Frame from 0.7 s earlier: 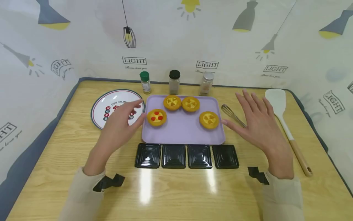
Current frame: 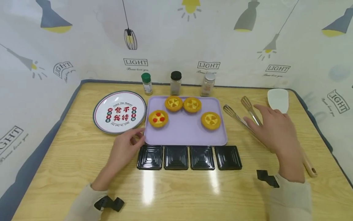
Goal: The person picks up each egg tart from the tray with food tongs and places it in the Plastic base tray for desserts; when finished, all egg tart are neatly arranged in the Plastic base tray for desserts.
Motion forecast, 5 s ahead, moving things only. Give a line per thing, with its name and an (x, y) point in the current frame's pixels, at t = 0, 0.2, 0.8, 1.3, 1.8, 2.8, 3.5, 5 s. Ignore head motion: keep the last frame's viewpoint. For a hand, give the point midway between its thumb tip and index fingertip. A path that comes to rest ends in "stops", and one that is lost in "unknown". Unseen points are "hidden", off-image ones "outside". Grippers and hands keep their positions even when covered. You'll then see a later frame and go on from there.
metal food tongs: (252, 118) (252, 118) (251, 119) (249, 118) (247, 116) (242, 119) (235, 126) (238, 125)
right hand: (246, 113) (249, 117) (252, 126) (250, 125) (249, 123) (246, 128) (240, 133) (247, 134)

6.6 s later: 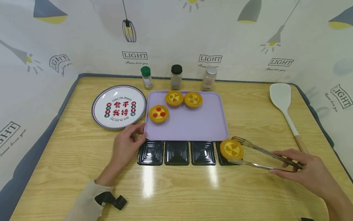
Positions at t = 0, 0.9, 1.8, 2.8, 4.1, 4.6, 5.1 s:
metal food tongs: (265, 153) (244, 116) (216, 101) (216, 102) (235, 134) (234, 146) (235, 145)
yellow-topped egg tart: (193, 99) (193, 99) (193, 99) (193, 101) (203, 136) (203, 149) (204, 153)
right hand: (269, 159) (248, 125) (221, 106) (221, 106) (243, 140) (241, 151) (241, 152)

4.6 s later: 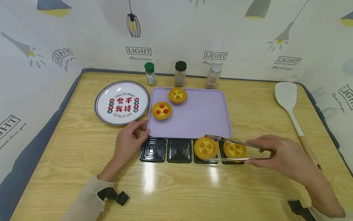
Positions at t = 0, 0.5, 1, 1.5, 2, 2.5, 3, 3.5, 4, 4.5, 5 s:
metal food tongs: (238, 145) (239, 144) (219, 103) (200, 93) (199, 94) (199, 94) (205, 92) (209, 128) (207, 143) stops
yellow-topped egg tart: (178, 95) (178, 95) (178, 95) (178, 95) (178, 95) (178, 96) (182, 92) (180, 131) (180, 148) stops
right hand: (245, 151) (245, 151) (226, 112) (208, 99) (206, 99) (205, 100) (212, 98) (220, 134) (217, 148) stops

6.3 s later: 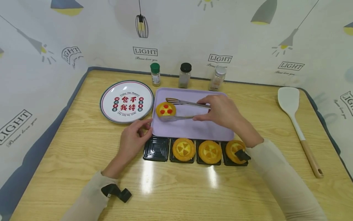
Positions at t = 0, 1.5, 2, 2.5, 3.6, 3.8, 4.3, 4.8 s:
metal food tongs: (190, 107) (182, 133) (178, 141) (177, 141) (250, 112) (265, 112) (263, 117) (260, 117)
egg tart with red berries: (166, 110) (155, 141) (155, 148) stops
right hand: (195, 112) (193, 137) (190, 144) (189, 143) (250, 121) (265, 121) (265, 126) (261, 126)

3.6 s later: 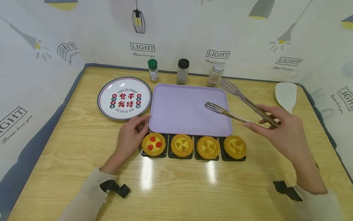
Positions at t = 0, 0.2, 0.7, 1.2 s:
metal food tongs: (247, 108) (263, 108) (261, 113) (258, 113)
right hand: (247, 117) (263, 117) (263, 122) (259, 122)

